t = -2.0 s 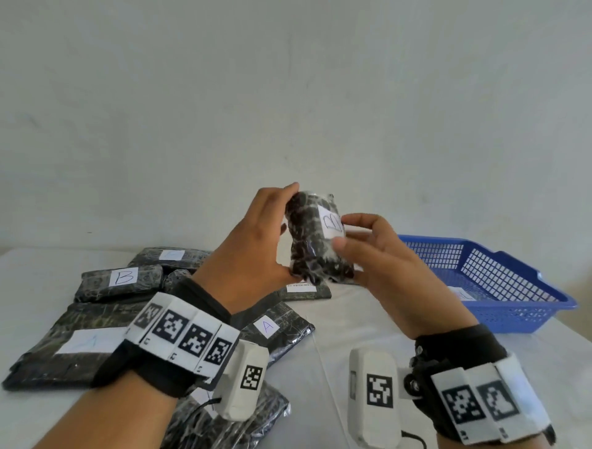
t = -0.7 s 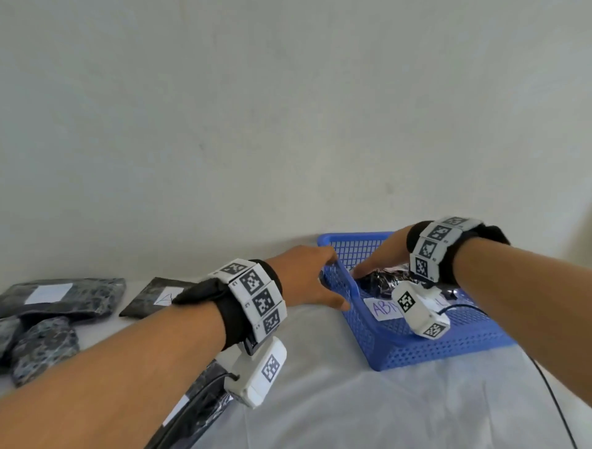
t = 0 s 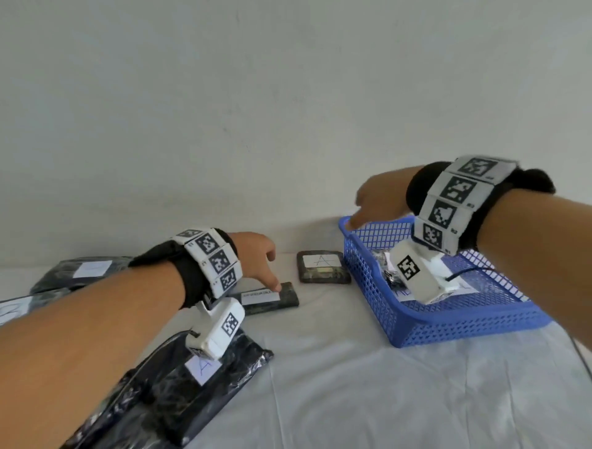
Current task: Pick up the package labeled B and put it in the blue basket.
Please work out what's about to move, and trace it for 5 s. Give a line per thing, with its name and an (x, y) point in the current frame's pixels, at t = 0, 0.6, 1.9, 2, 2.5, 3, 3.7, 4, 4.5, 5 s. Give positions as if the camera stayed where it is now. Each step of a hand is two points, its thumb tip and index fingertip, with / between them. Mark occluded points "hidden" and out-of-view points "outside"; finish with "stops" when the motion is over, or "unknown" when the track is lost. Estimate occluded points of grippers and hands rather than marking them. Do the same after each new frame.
flat black package labeled B and IN PROGRESS: (265, 298) (264, 231) (39, 301) (62, 300) (53, 384) (33, 394) (69, 383) (71, 392) (77, 367) (85, 373)
left hand: (283, 287)/(273, 257) (263, 259)/(268, 219) (14, 310)/(18, 251) (45, 362)/(61, 316) (22, 292)/(28, 283) (46, 293)/(25, 291) (60, 287)/(53, 298) (71, 288)/(51, 301) (83, 318)/(74, 275) (101, 346)/(91, 271)
right hand: (340, 220)/(364, 207) (315, 315)/(316, 319) (125, 291)/(119, 291) (129, 244)/(146, 220) (120, 257)/(116, 276) (91, 279)/(95, 293) (108, 277)/(138, 294) (128, 272)/(131, 300) (115, 284)/(126, 276) (106, 265)/(140, 265)

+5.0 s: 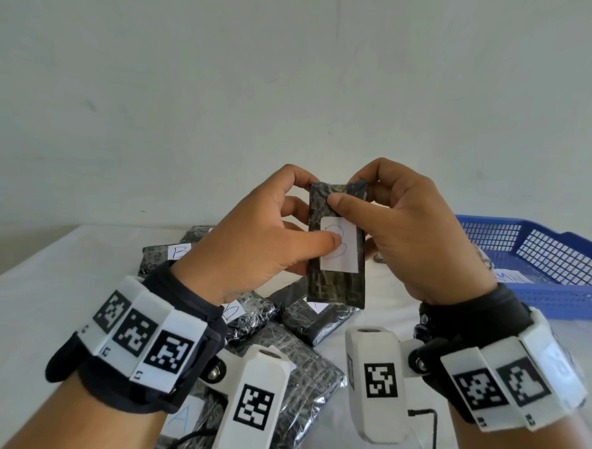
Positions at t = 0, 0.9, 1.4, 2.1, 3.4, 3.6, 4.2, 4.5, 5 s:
flat black package labeled B and IN PROGRESS: (337, 244) (329, 211) (322, 198) (330, 204) (328, 193) (321, 195) (321, 234) (327, 251) (325, 252)
left hand: (333, 238)/(326, 199) (320, 230)/(317, 163) (316, 229)/(308, 145) (335, 205)/(312, 170) (314, 175)/(328, 192) (296, 161)/(319, 209) (298, 192)/(298, 194) (307, 211)/(309, 210) (310, 214)/(307, 209)
right hand: (336, 196)/(349, 199) (340, 214)/(340, 175) (323, 227)/(336, 152) (344, 206)/(336, 200) (361, 191)/(333, 203) (351, 168)/(316, 196) (331, 191)/(328, 207) (339, 204)/(357, 221) (336, 204)/(351, 220)

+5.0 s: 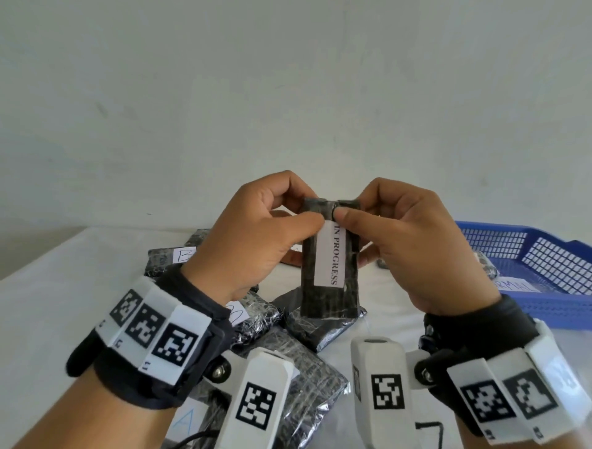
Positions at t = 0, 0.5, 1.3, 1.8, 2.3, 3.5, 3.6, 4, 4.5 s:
flat black package labeled B and IN PROGRESS: (330, 257) (339, 254) (333, 234) (330, 221) (326, 213) (349, 212) (349, 216) (327, 205) (334, 199)
left hand: (316, 220)/(313, 215) (330, 231)/(327, 211) (327, 237)/(328, 189) (323, 238)/(323, 177) (317, 230)/(311, 162) (343, 203)/(365, 211) (352, 200)/(351, 230) (313, 197)/(335, 210) (302, 193)/(314, 198)
right hand: (342, 210)/(357, 226) (344, 207)/(370, 220) (343, 221)/(342, 198) (339, 232)/(343, 179) (337, 249)/(348, 166) (348, 207)/(325, 219) (349, 205)/(325, 218) (351, 196)/(323, 218) (349, 191)/(349, 186)

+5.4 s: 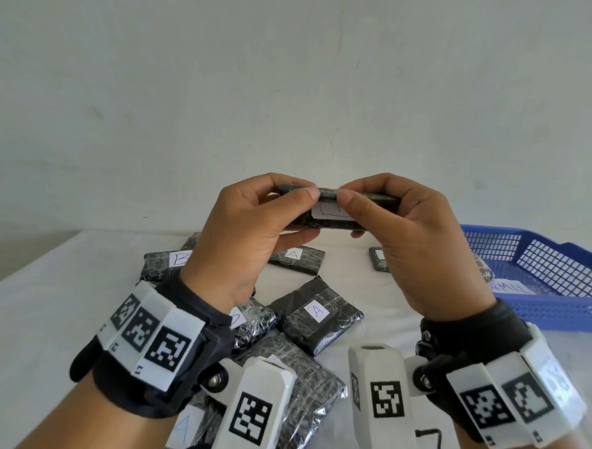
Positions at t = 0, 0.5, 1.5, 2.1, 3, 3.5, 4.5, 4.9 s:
flat black package labeled B and IN PROGRESS: (333, 208) (335, 212) (326, 205) (332, 202) (331, 194) (323, 211) (514, 240) (508, 252)
left hand: (311, 193)/(315, 193) (319, 195)/(325, 203) (300, 175)/(311, 194) (307, 197)/(316, 186) (296, 188)/(310, 185) (334, 233)/(329, 195) (444, 252)/(427, 259) (445, 253)/(433, 227)
right hand: (345, 194)/(343, 198) (345, 192)/(338, 202) (350, 225)/(348, 189) (363, 207)/(352, 187) (372, 215)/(354, 186) (328, 260)/(334, 226) (532, 233)/(550, 245) unknown

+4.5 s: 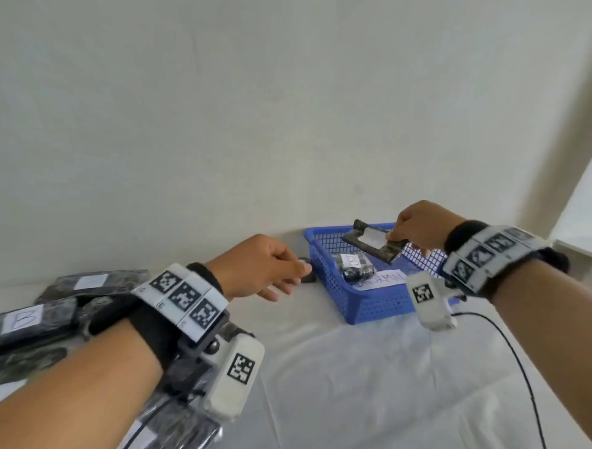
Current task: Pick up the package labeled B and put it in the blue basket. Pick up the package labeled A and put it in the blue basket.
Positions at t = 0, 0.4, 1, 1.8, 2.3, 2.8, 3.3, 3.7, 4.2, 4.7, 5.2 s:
flat black package labeled B and IN PROGRESS: (374, 242) (377, 250) (381, 260) (382, 275) stops
black pouch package labeled A: (227, 335) (227, 335) (227, 335) (226, 351) (242, 246) (189, 227) (178, 216) (181, 216) (187, 218) (187, 230) (198, 222)
left hand: (307, 266)/(297, 273) (327, 259)/(319, 234) (311, 254)/(308, 234) (237, 362)/(213, 339) (243, 260)/(210, 189) (88, 151)/(153, 179) (71, 108)/(121, 166) (20, 114)/(119, 158) outside/(115, 154) (89, 150)/(142, 174) (87, 159)/(148, 177)

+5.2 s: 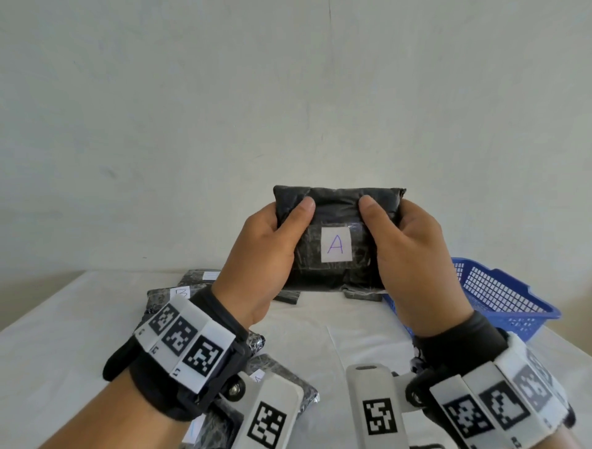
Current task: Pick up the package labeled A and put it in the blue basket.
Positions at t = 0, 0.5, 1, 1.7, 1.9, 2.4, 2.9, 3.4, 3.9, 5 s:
black pouch package labeled A: (338, 238) (334, 232) (329, 222) (330, 219) (329, 220) (326, 219) (325, 217) (334, 232) (337, 239) (327, 232)
left hand: (308, 201)/(326, 211) (306, 205)/(313, 204) (313, 200)/(310, 186) (287, 203)/(294, 172) (292, 205)/(291, 173) (318, 216)/(292, 172) (303, 226)/(311, 190) (324, 244)/(322, 226) (305, 226)/(315, 219) (271, 202)/(313, 215)
right hand: (365, 197)/(353, 213) (369, 199)/(362, 215) (340, 201)/(364, 188) (383, 208)/(372, 180) (373, 209)/(374, 179) (333, 212)/(361, 180) (360, 222)/(355, 184) (331, 242)/(360, 193) (350, 218)/(339, 228) (380, 212)/(357, 229)

